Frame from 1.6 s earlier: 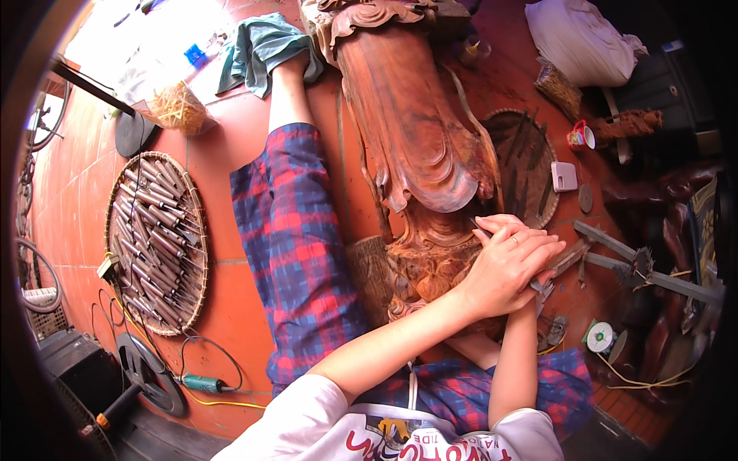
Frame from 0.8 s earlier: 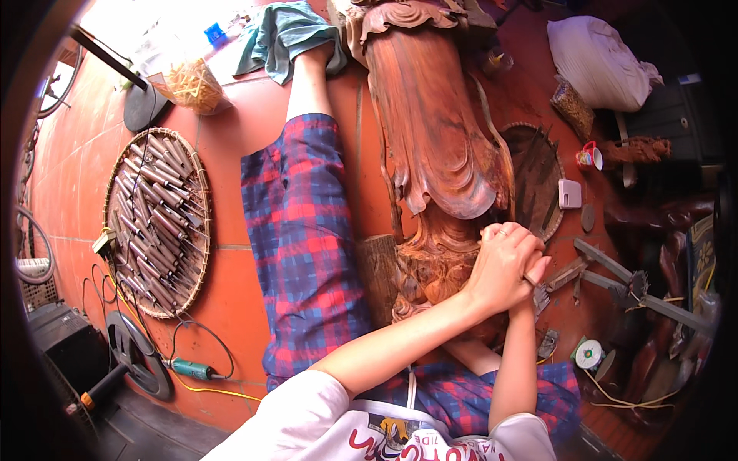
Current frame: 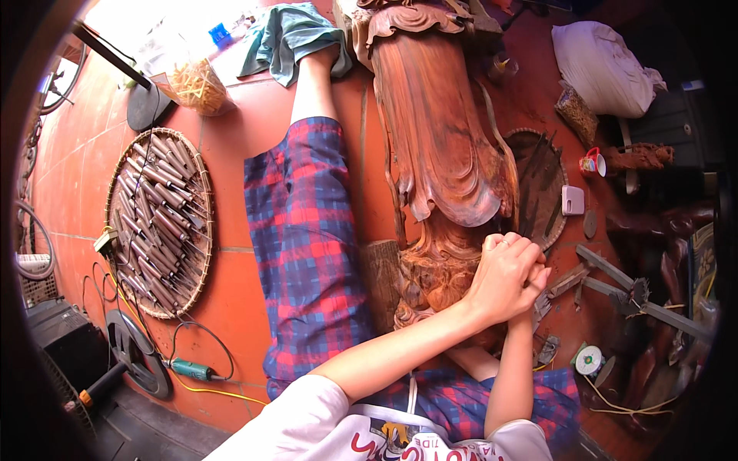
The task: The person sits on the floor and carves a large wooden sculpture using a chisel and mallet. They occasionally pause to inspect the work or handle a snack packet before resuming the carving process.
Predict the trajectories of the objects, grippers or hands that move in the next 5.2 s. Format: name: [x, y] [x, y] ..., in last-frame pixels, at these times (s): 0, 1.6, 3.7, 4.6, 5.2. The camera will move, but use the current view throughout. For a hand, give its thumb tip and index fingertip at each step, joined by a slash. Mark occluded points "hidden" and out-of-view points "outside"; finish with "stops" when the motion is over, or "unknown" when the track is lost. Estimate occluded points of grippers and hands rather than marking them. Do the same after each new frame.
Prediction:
flat metal scraper blade: [527, 280] [516, 258] [522, 265] [541, 250] [532, 237]
left hand: [544, 272]/[535, 265] [534, 260]/[524, 252] [467, 272]/[476, 236] [338, 233]/[320, 202] [519, 333]/[532, 285]
right hand: [511, 238]/[499, 228] [496, 241]/[490, 223] [509, 241]/[504, 237] [515, 238]/[517, 232] [497, 235]/[500, 232]

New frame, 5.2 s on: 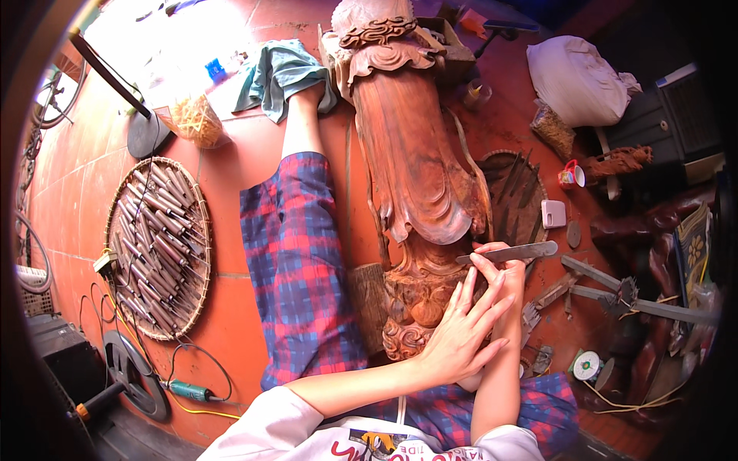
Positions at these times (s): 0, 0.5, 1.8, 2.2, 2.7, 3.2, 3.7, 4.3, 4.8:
flat metal scraper blade: [507, 254] [506, 251] [365, 304] [362, 301] [367, 283] [353, 276] [343, 272] [371, 267] [422, 271]
left hand: [501, 342]/[508, 296] [521, 316]/[515, 262] [430, 280]/[410, 259] [432, 272]/[407, 258] [420, 267]/[410, 255] [420, 272]/[403, 260] [415, 272]/[399, 258] [408, 273]/[390, 252] [426, 308]/[429, 285]
right hand: [474, 255]/[478, 251] [479, 260]/[469, 259] [358, 317]/[371, 302] [350, 302]/[360, 287] [356, 292]/[374, 280] [345, 288]/[362, 275] [337, 278]/[356, 267] [342, 270]/[367, 273] [428, 288]/[436, 268]

